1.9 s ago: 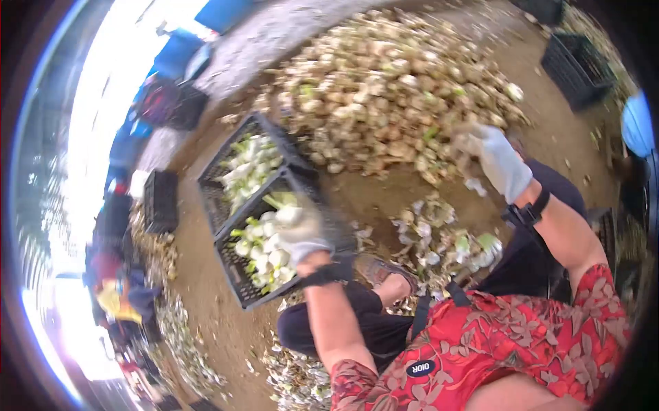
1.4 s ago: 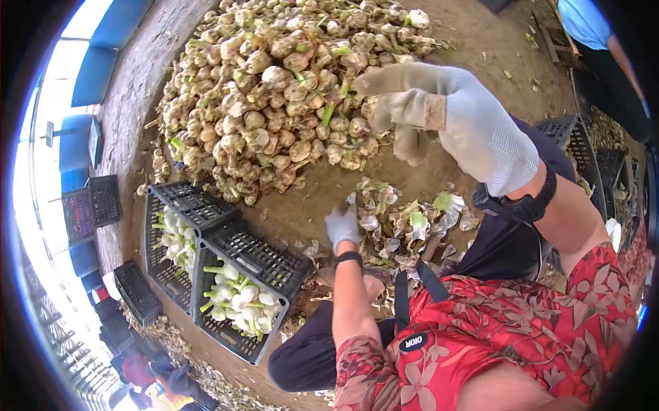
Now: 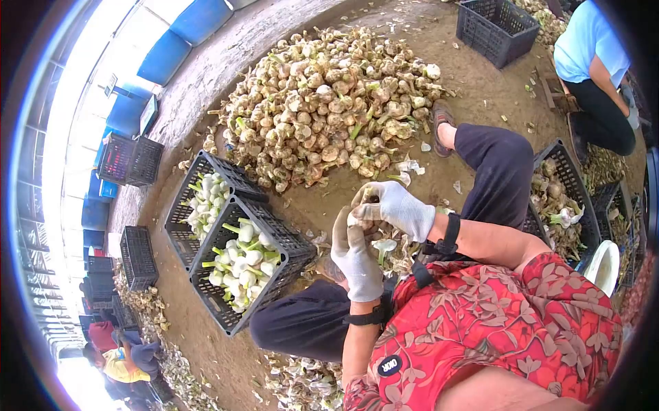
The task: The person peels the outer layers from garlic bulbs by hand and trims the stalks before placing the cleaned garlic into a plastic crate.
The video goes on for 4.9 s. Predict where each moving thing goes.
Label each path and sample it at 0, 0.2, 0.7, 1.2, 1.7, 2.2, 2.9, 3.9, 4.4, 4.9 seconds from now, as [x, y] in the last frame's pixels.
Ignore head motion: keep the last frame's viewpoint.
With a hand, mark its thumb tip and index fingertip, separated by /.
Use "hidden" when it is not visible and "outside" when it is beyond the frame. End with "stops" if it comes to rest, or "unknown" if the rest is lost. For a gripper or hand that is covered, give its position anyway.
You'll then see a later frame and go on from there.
small garlic bulb: [359, 219] [359, 219] [359, 219] [358, 218] [353, 224] [353, 225] [370, 235] [368, 224] [369, 187] [293, 198]
left hand: [350, 224]/[349, 209] [346, 225]/[349, 207] [354, 224]/[347, 208] [350, 230]/[344, 209] [328, 223]/[351, 220] [328, 224]/[352, 218] [349, 219]/[375, 220] [346, 217]/[370, 217] [386, 225]/[374, 216] [334, 220]/[342, 213]
right hand: [354, 212]/[355, 210] [361, 207]/[354, 206] [361, 209]/[359, 207] [368, 209]/[361, 206] [370, 214]/[363, 207] [369, 235]/[362, 225] [387, 223]/[381, 227] [381, 244]/[365, 237] [381, 166]/[373, 173] [293, 190]/[289, 191]

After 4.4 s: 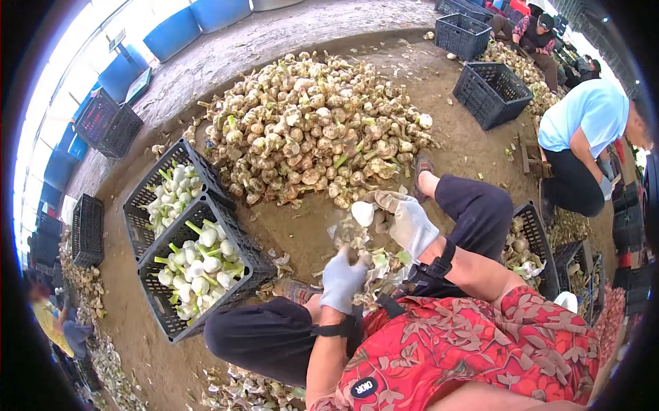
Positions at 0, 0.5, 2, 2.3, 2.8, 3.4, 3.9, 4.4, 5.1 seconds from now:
small garlic bulb: [362, 213] [280, 209] hidden hidden hidden hidden hidden hidden hidden
garlic bulb with thin green stalk: hidden hidden [324, 242] [340, 246] [342, 250] [325, 256] [328, 264] [331, 266] [324, 271]
left hand: [366, 255]/[352, 245] [312, 242]/[321, 236] [326, 246]/[318, 226] [352, 248]/[322, 228] [361, 256]/[322, 231] [295, 254]/[334, 243] [305, 256]/[331, 250] [308, 260]/[337, 253] [295, 263]/[321, 246]
right hand: [379, 195]/[368, 201] [283, 200]/[278, 200] [333, 219]/[332, 227] [336, 237]/[336, 235] [345, 238]/[337, 236] [342, 244]/[338, 236] [349, 265]/[340, 260] [357, 256]/[349, 257] [371, 224]/[357, 222]

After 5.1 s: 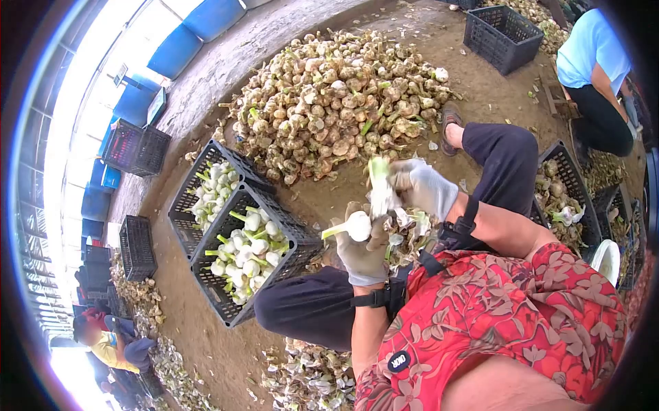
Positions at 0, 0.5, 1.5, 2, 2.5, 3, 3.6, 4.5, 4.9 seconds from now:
garlic bulb with thin green stalk: [357, 226] [356, 220] [358, 227] [359, 220] [353, 217] [369, 210] [375, 234] [389, 247] [386, 236]
garlic bulb with green stalk: [376, 169] [376, 169] [376, 169] [376, 169] [376, 169] [358, 199] [357, 212] [394, 223] [368, 198]
left hand: [330, 223]/[352, 203] [332, 225]/[350, 208] [335, 220]/[353, 209] [338, 209]/[354, 199] [339, 209]/[337, 202] [362, 190]/[340, 185] [337, 215]/[362, 199] [381, 218]/[392, 212] [374, 212]/[356, 195]
right hand: [392, 174]/[380, 175] [374, 213]/[367, 204] [378, 219]/[373, 215] [367, 209]/[354, 199] [383, 172]/[384, 165] [351, 172]/[357, 181] [374, 193]/[363, 188] [396, 197]/[378, 182] [375, 196]/[371, 181]

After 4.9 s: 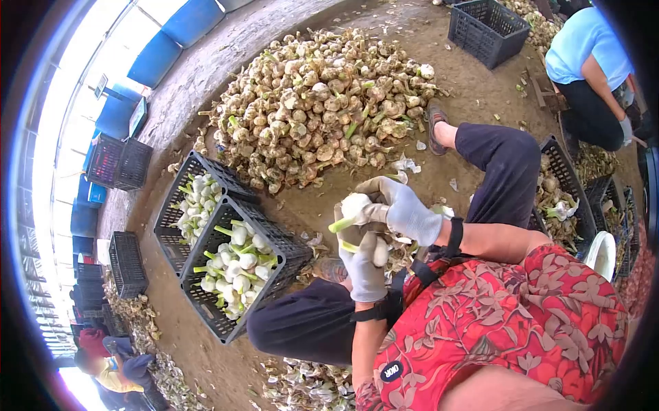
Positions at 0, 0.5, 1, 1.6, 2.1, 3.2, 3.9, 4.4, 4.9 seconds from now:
garlic bulb with thin green stalk: [378, 252] [369, 251] [368, 248] [367, 251] [365, 251] [357, 256] [359, 257] [351, 255] [212, 235]
garlic bulb with green stalk: [356, 209] [355, 226] [348, 227] [353, 227] [350, 226] [365, 232] [363, 231] [336, 232] [205, 224]
left hand: [363, 228]/[343, 209] [349, 237]/[339, 214] [355, 229]/[332, 218] [350, 236]/[339, 214] [350, 237]/[336, 221] [377, 237]/[330, 221] [374, 238]/[329, 228] [323, 242]/[325, 226] [215, 220]/[210, 218]
right hand: [364, 212]/[359, 195] [356, 222]/[355, 214] [363, 218]/[359, 211] [354, 223]/[353, 215] [366, 220]/[359, 212] [359, 223]/[360, 219] [365, 213]/[360, 215] [361, 224]/[351, 215] [362, 129]/[349, 126]

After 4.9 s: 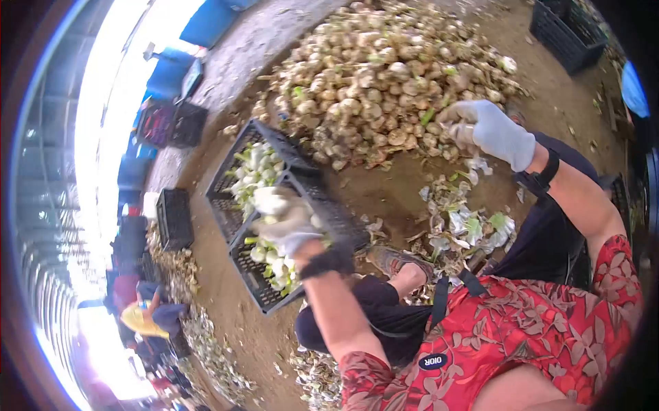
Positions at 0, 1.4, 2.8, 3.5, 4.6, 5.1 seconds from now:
large garlic bulb with short pale stalk: hidden [396, 263] [427, 256] [409, 249] [414, 247] [426, 250]
left hand: [282, 199]/[275, 195] [405, 267]/[369, 245] [423, 263]/[414, 229] [408, 247]/[403, 229] [433, 255]/[403, 229] [435, 261]/[422, 231]
right hand: [457, 132]/[442, 124] [380, 262]/[384, 252] [441, 240]/[433, 238] [435, 248]/[427, 241] [460, 229]/[451, 205] [434, 239]/[433, 234]

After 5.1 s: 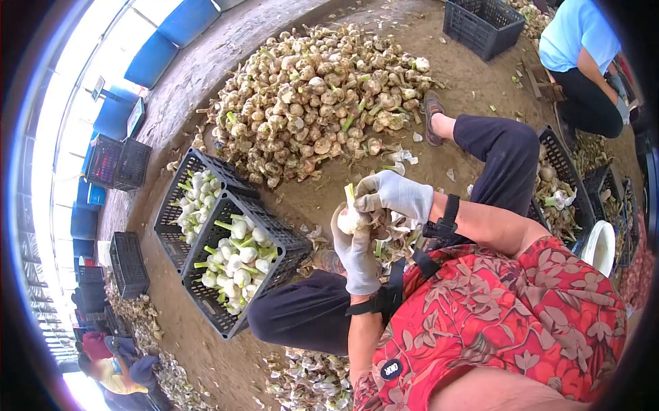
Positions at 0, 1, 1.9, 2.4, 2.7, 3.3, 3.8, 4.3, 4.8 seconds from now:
large garlic bulb with short pale stalk: [351, 219] [345, 227] [356, 221] [357, 217] [355, 199] [376, 222] [364, 211] [374, 218] [388, 221]
left hand: [360, 223]/[345, 205] [321, 230]/[349, 212] [331, 225]/[359, 207] [332, 215]/[364, 202] [358, 205]/[341, 195] [374, 227]/[366, 205] [369, 216]/[353, 199] [383, 228]/[368, 204] [396, 232]/[378, 205]
right hand: [355, 205]/[356, 205] [369, 205]/[356, 192] [370, 216]/[361, 204] [372, 203]/[369, 195] [372, 207]/[372, 199] [391, 159]/[389, 152] [379, 204]/[372, 198] [376, 201]/[373, 196] [407, 184]/[395, 174]

